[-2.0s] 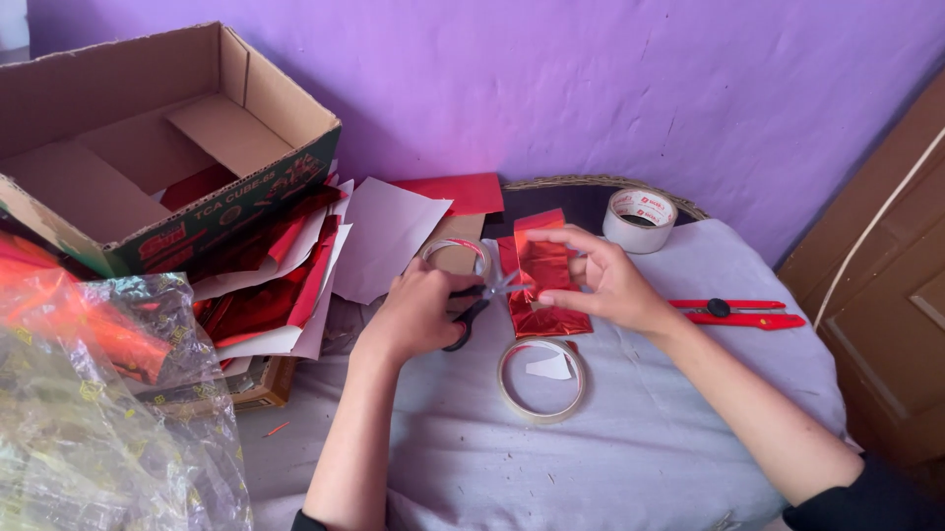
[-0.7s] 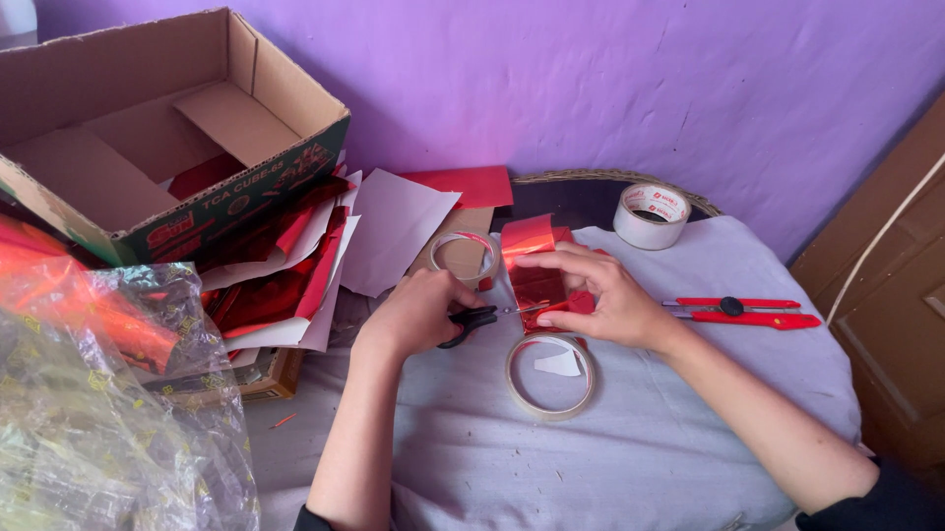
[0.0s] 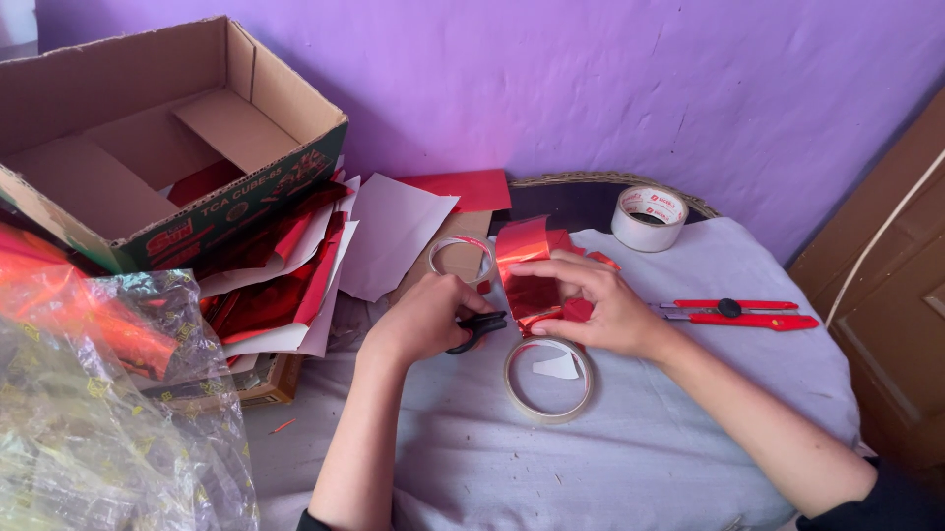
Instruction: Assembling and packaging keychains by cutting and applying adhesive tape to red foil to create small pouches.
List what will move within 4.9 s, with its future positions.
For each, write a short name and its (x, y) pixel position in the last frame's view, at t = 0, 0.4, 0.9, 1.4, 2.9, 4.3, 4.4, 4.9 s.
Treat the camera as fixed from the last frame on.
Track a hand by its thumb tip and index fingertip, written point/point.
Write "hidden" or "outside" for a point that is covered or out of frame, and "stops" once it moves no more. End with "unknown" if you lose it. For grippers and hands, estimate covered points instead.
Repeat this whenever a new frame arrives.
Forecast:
black and pink scissors: (487, 323) (496, 327) (400, 263) (396, 270) (392, 289) stops
red foil strip: (527, 270) (523, 276) (609, 203) (605, 228) (544, 268) (544, 283) stops
left hand: (482, 347)/(497, 327) (480, 346)/(498, 332) (410, 309)/(378, 272) (390, 297)/(408, 293) (541, 315)/(541, 314) (528, 312)/(532, 299) (531, 316)/(533, 308) (530, 321)/(531, 297)
right hand: (527, 332)/(510, 269) (530, 337)/(509, 274) (608, 256)/(603, 191) (596, 230)/(589, 218) (554, 279)/(542, 248) (545, 297)/(525, 273) (545, 299)/(525, 272) (536, 319)/(531, 262)

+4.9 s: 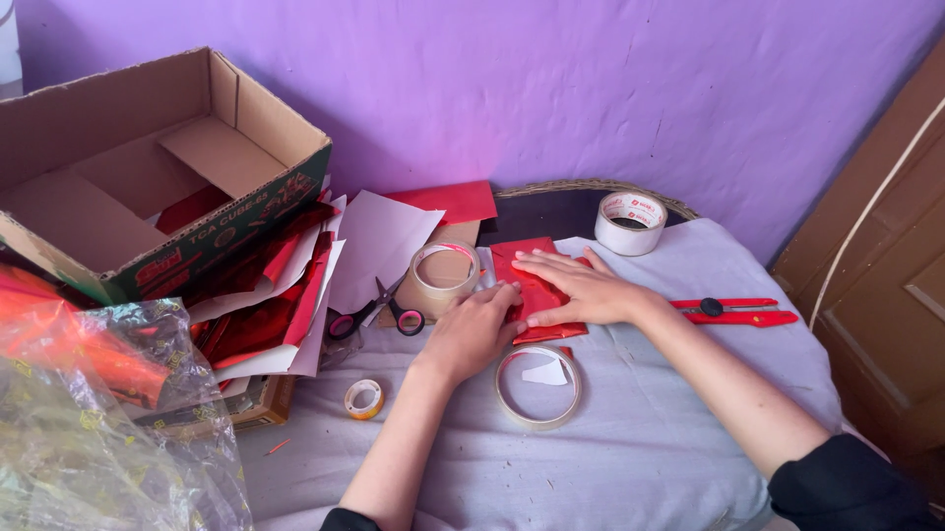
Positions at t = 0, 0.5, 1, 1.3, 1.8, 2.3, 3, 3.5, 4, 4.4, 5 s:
thin clear tape roll with red-printed core: (444, 270) (444, 270) (444, 270) (444, 270) (444, 270) (446, 269) (527, 247) (520, 250) (504, 260) (509, 273) (519, 279)
left hand: (518, 328)/(518, 304) (528, 331)/(531, 298) (521, 311)/(525, 278) (443, 304)/(431, 303) (390, 407)/(382, 386) (450, 309)/(437, 293) (510, 279)/(513, 267) (513, 281)/(500, 272) (467, 263)/(473, 277) (506, 287)/(503, 254) (505, 286)/(511, 274)
right hand: (523, 326)/(517, 270) (527, 328)/(516, 261) (533, 329)/(522, 267) (533, 327)/(522, 270) (531, 308)/(527, 260) (528, 295)/(524, 281) (528, 288)/(553, 182) (542, 260)/(539, 202) (553, 244)/(534, 249) (531, 281)/(527, 279) (537, 279)/(532, 275)

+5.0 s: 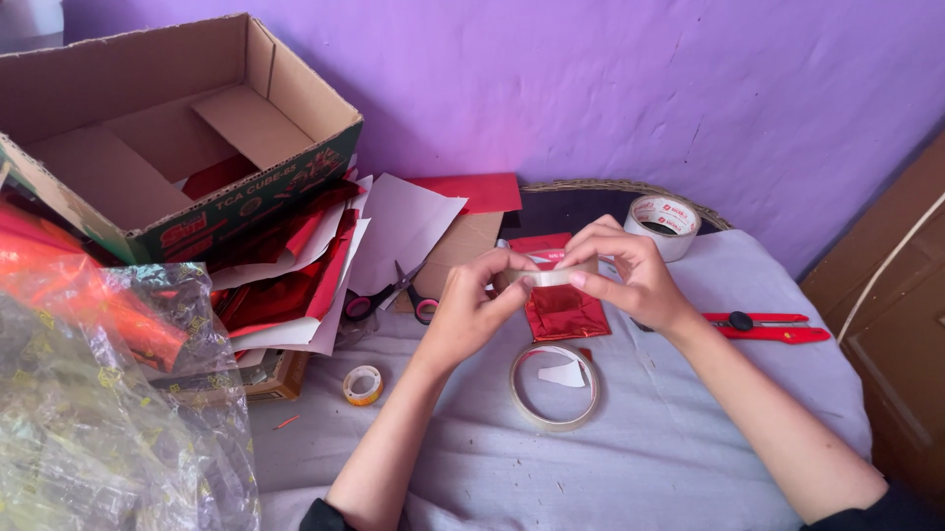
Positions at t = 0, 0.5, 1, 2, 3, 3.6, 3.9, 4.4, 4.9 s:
left hand: (532, 281)/(538, 269) (540, 284)/(514, 281) (534, 283)/(513, 284) (534, 289)/(527, 276) (527, 283)/(538, 275) (538, 266)/(534, 280) (539, 272)/(544, 293) (546, 294)/(552, 282) (528, 281)/(537, 281)
right hand: (565, 277)/(560, 272) (571, 292)/(574, 298) (564, 296)/(575, 307) (563, 276)/(570, 297) (577, 279)/(564, 281) (577, 284)/(575, 290) (585, 268)/(595, 285) (582, 268)/(602, 288) (588, 271)/(588, 291)

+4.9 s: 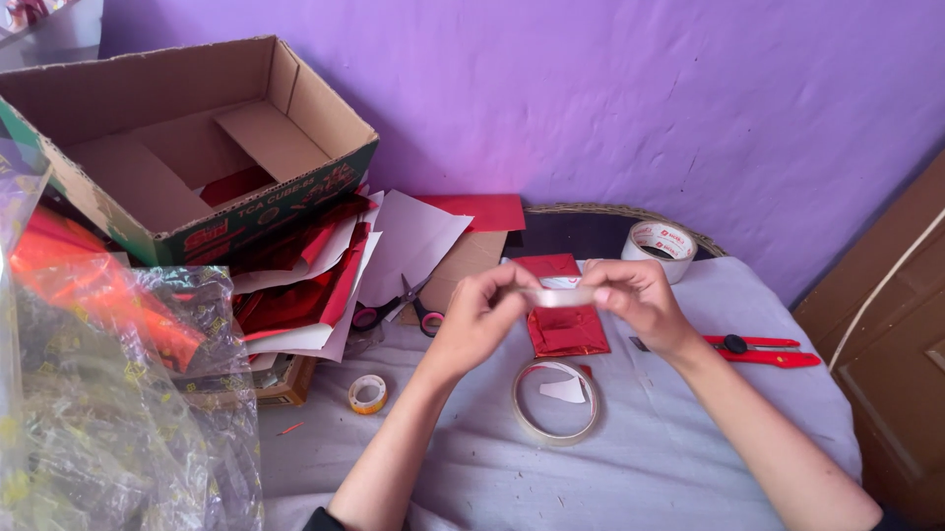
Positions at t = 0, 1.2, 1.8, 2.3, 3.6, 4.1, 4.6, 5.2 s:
thin clear tape roll with red-printed core: (557, 294) (554, 300) (557, 299) (558, 301) (558, 306) (558, 303) (557, 304) (547, 276)
left hand: (535, 297)/(543, 297) (564, 327)/(550, 326) (566, 325)/(557, 330) (569, 332)/(558, 331) (572, 333)/(557, 332) (571, 331)/(559, 333) (567, 330)/(560, 334) (560, 315)/(559, 295)
right hand: (592, 290)/(591, 308) (569, 286)/(583, 317) (567, 285)/(595, 322) (572, 283)/(595, 321) (568, 292)/(595, 326) (569, 291)/(592, 327) (569, 292)/(596, 328) (570, 287)/(575, 256)

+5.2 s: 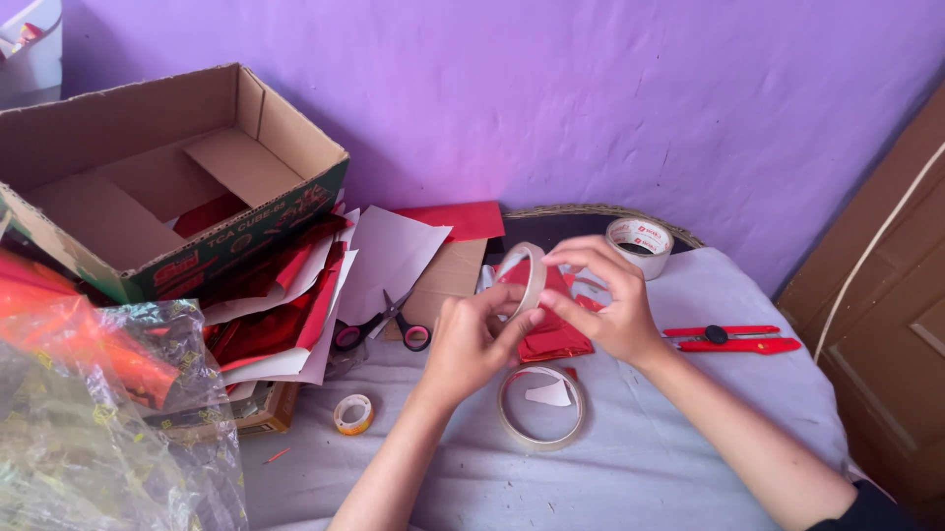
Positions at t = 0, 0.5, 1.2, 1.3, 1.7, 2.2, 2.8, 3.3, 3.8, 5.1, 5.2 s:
black and pink scissors: (388, 316) (388, 316) (388, 316) (388, 316) (388, 316) (388, 316) (388, 316) (391, 321) (388, 311) (473, 294) (473, 288)
thin clear tape roll with red-printed core: (520, 283) (502, 285) (500, 304) (507, 319) (511, 329) (509, 338) (508, 345) (515, 335) (518, 332) (515, 339) (515, 338)
left hand: (536, 321)/(534, 301) (532, 318)/(523, 302) (527, 306)/(517, 278) (528, 304)/(521, 292) (532, 302)/(530, 294) (520, 297)/(524, 298) (526, 282)/(528, 276) (419, 344)/(379, 316) (372, 321)/(369, 315) (434, 331)/(453, 277) (446, 337)/(462, 279)
right hand: (543, 292)/(545, 262) (539, 283)/(541, 285) (536, 284)/(537, 293) (540, 282)/(541, 292) (540, 283)/(539, 292) (509, 340)/(531, 288) (507, 314)/(516, 305) (525, 299)/(522, 277) (532, 299)/(527, 273) (528, 308)/(524, 274) (530, 309)/(528, 266)

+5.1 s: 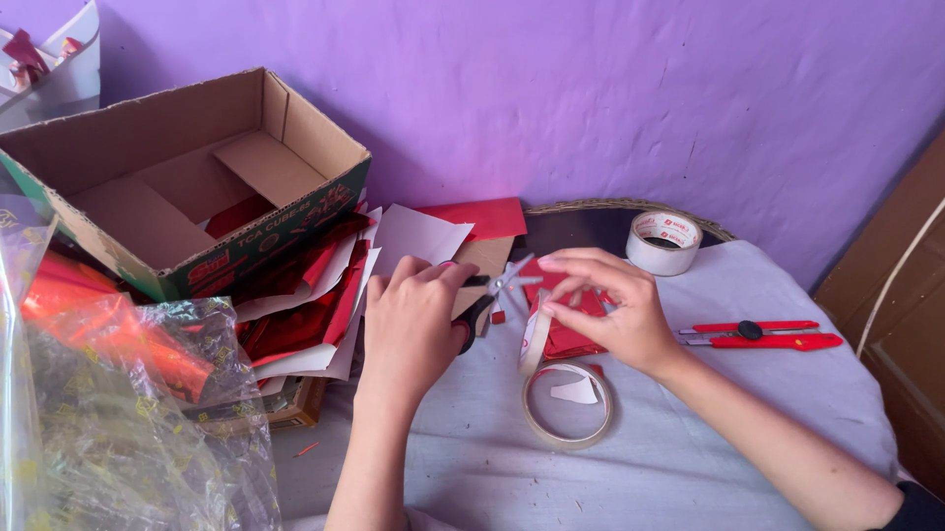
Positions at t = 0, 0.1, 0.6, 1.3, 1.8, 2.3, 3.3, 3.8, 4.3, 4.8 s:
black and pink scissors: (492, 291) (492, 285) (497, 309) (501, 300) (500, 300) (500, 307) (441, 318) (418, 320) stops
thin clear tape roll with red-printed core: (534, 336) (534, 336) (534, 342) (530, 322) (524, 328) (522, 329) (499, 295) stops
left hand: (453, 329)/(471, 274) (465, 335)/(480, 276) (457, 315)/(494, 286) (477, 309)/(498, 286) (453, 318)/(488, 276) (448, 327)/(480, 293) (458, 289)/(442, 279) (549, 296)/(543, 290) (513, 317)/(514, 316) (513, 312)/(513, 310)
right hand: (548, 304)/(544, 269) (550, 306)/(547, 262) (545, 308)/(538, 262) (532, 308)/(535, 251) (549, 289)/(556, 240) (541, 302)/(545, 256) (554, 290)/(566, 231) (550, 288)/(568, 230) (562, 314)/(548, 263) (560, 332)/(548, 259)

